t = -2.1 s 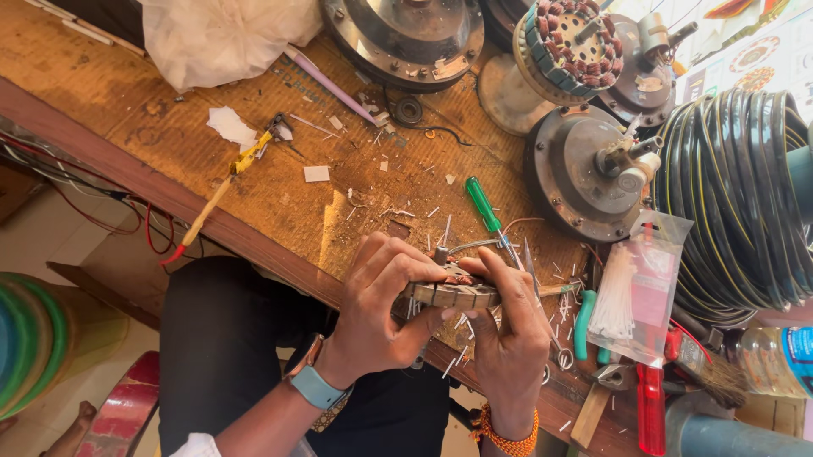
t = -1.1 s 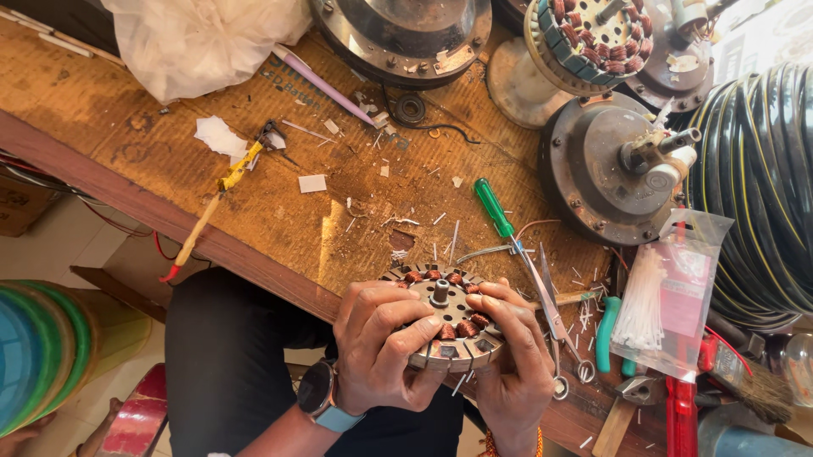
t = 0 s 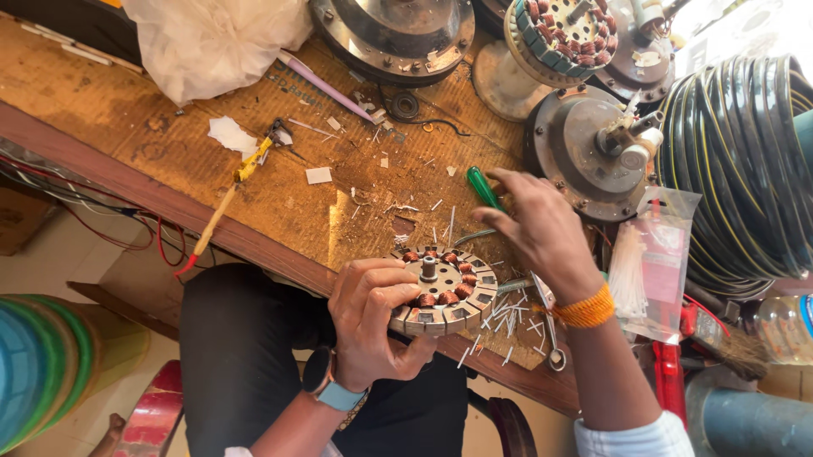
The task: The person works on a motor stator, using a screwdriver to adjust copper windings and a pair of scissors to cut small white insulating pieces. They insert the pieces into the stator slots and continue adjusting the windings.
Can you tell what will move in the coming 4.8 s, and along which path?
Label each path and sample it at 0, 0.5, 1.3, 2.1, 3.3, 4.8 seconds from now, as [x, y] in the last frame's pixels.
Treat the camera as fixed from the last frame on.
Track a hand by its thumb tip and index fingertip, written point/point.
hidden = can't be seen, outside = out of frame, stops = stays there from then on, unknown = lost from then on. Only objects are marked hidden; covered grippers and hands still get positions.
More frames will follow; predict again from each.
flat motor stator with copper windings: [432, 288] [434, 286] [435, 283] [437, 283] [436, 276] [469, 238]
green-handled screwdriver: [489, 198] [640, 320] [554, 331] [526, 332] [509, 307] [558, 287]
left hand: [438, 318]/[414, 288] [447, 313]/[420, 287] [445, 311]/[419, 281] [463, 318]/[456, 268] [453, 302]/[451, 276] [446, 259]/[505, 208]
right hand: [479, 208]/[493, 170] [643, 343]/[665, 309] [554, 331]/[581, 318] [514, 330]/[544, 304] [491, 312]/[504, 281] [551, 284]/[573, 264]

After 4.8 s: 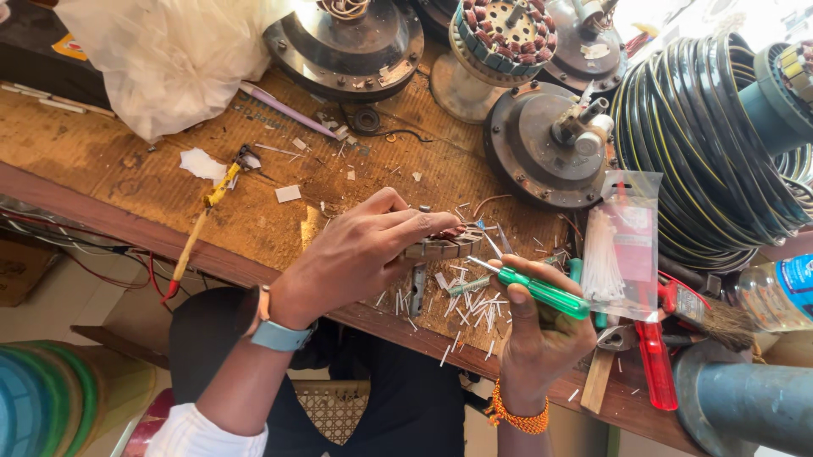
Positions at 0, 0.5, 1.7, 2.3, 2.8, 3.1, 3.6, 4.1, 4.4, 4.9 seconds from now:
flat motor stator with copper windings: [429, 244] [418, 239] [422, 245] [416, 242] [406, 244] [399, 238] [401, 243] [398, 250] [399, 253] [386, 238]
green-handled screwdriver: [521, 282] [509, 283] [514, 298] [483, 298] [545, 208] [488, 204] [485, 212] stops
left hand: [412, 266]/[458, 210] [414, 254]/[449, 212] [420, 252]/[449, 224] [417, 251]/[445, 223] [410, 271]/[436, 223] [400, 274]/[414, 214] [391, 275]/[411, 227] [385, 281]/[408, 231] [383, 278]/[408, 229] [382, 266]/[359, 198]
right hand: [515, 280]/[537, 257] [500, 285]/[513, 265] [517, 298]/[524, 275] [470, 290]/[483, 275] [525, 209]/[530, 198] [483, 231]/[493, 196] [433, 268]/[408, 206] [434, 271]/[407, 212] [430, 270]/[407, 215] [420, 255]/[412, 189]

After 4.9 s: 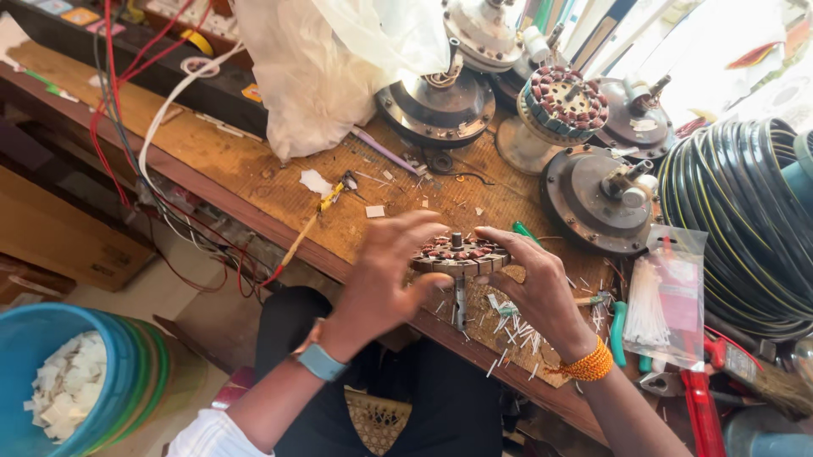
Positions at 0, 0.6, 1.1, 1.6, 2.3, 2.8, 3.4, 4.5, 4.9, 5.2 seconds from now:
steel scissors: [567, 305] [567, 305] [567, 305] [581, 317] [606, 340] [585, 401] [555, 411] [562, 421] [559, 427] [555, 422]
small white rectangular insulating piece: [375, 211] [375, 211] [393, 344] [418, 397] [448, 388] [530, 393] [526, 400] [532, 408] [524, 405] [511, 402]
left hand: [452, 278]/[440, 221] [367, 215]/[370, 203] [394, 361]/[393, 336] [401, 412]/[420, 413] [441, 389]/[451, 391] [524, 389]/[530, 390] [521, 395]/[518, 399] [527, 403]/[523, 406] [521, 397]/[515, 402] [507, 390]/[502, 399]
right hand: [479, 280]/[480, 223] [543, 287]/[536, 268] [535, 408]/[527, 400] [595, 397]/[617, 369] [637, 407]/[647, 386] outside outside outside outside outside

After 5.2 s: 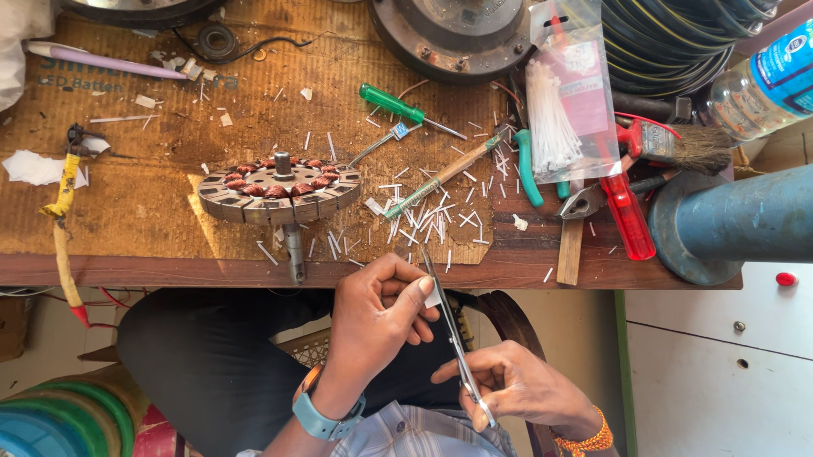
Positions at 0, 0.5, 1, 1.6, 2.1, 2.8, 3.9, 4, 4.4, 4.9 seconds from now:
steel scissors: [455, 340] [490, 325] [498, 278] [522, 311] [492, 270] [452, 290] [428, 343] [427, 343] [428, 339] [436, 331]
small white rectangular insulating piece: [432, 293] [414, 290] [421, 315] [433, 320] [434, 312] [358, 317] [404, 289] [401, 289] [395, 288] [396, 280]
left hand: [426, 280]/[426, 289] [405, 280]/[410, 279] [416, 319]/[416, 306] [436, 324]/[432, 311] [424, 335]/[423, 326] [349, 303]/[353, 287] [396, 277]/[398, 270] [395, 275]/[397, 270] [390, 272]/[392, 269] [391, 265]/[397, 265]
right hand: [471, 413]/[438, 384] [480, 399]/[468, 380] [435, 321]/[437, 291] [449, 330]/[457, 312] [417, 305]/[431, 287] [407, 343]/[400, 315] [447, 426]/[412, 373] [447, 422]/[412, 374] [444, 417]/[427, 389] [462, 401]/[444, 386]

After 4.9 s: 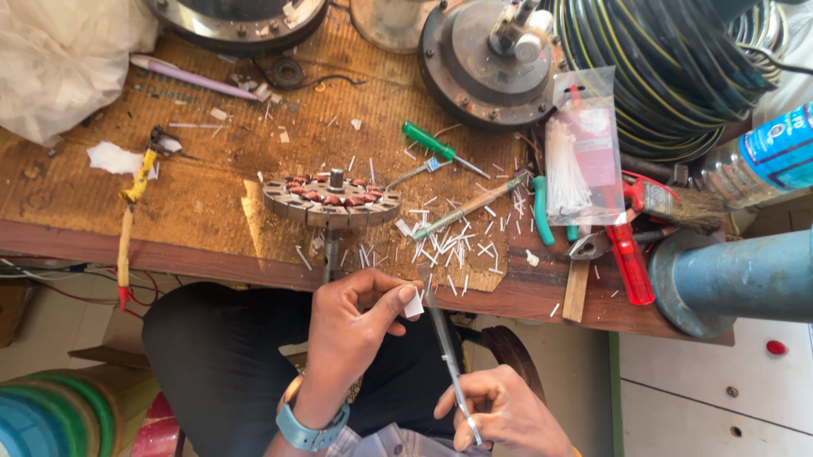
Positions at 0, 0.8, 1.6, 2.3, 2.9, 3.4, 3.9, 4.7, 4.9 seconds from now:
steel scissors: [447, 355] [542, 326] [462, 349] [463, 357] [542, 205] [506, 200] stops
small white rectangular insulating piece: [413, 303] [431, 317] [447, 289] [446, 292] [435, 308] [427, 293] [434, 324] [421, 310] [425, 317]
left hand: [411, 288]/[414, 289] [419, 316]/[423, 315] [436, 291]/[440, 287] [438, 288]/[444, 289] [429, 306]/[436, 302] [420, 300]/[415, 300] [427, 319]/[433, 317] [427, 331]/[418, 309] [423, 322]/[420, 314]
right hand: [463, 431]/[445, 416] [445, 327]/[463, 310] [473, 423]/[443, 376] [467, 433]/[456, 401] [557, 253]/[577, 226] [435, 302]/[431, 277] [441, 328]/[439, 318] [427, 307]/[427, 303] [433, 333]/[436, 312]

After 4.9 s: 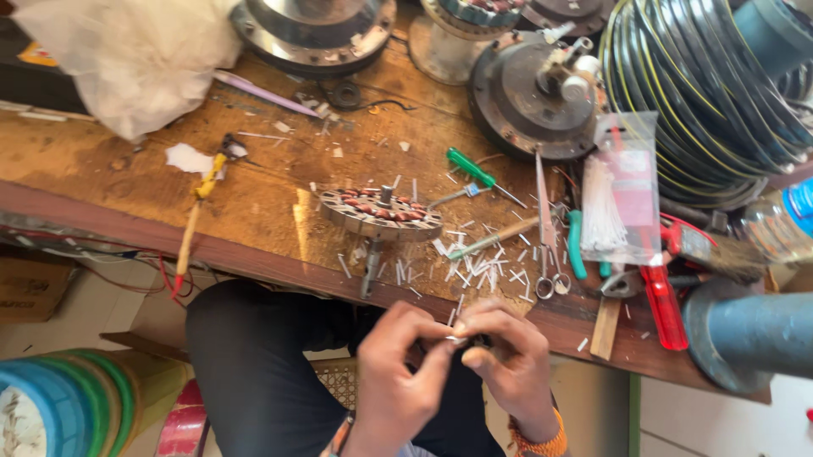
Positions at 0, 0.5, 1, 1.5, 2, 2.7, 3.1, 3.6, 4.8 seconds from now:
flat motor stator with copper windings: [380, 213] [380, 213] [380, 213] [380, 213] [380, 213] [380, 213] [380, 213] [387, 197] [397, 225]
small white rectangular insulating piece: [455, 338] [459, 321] [444, 345] [447, 329] [451, 338] [441, 351] [501, 323] [504, 295] [423, 276]
left hand: [452, 343]/[450, 334] [441, 335]/[449, 319] [444, 348]/[439, 340] [443, 333]/[441, 321] [456, 361]/[451, 329] [441, 356]/[435, 350] [386, 285]/[411, 231] [394, 211]/[395, 164] [397, 240]/[411, 207]
right hand: [461, 355]/[465, 334] [463, 323]/[469, 316] [454, 341]/[461, 333] [455, 324]/[454, 316] [460, 336]/[466, 321] [452, 344]/[454, 344] [510, 329]/[502, 315] [497, 281]/[504, 279] [428, 267]/[436, 265]

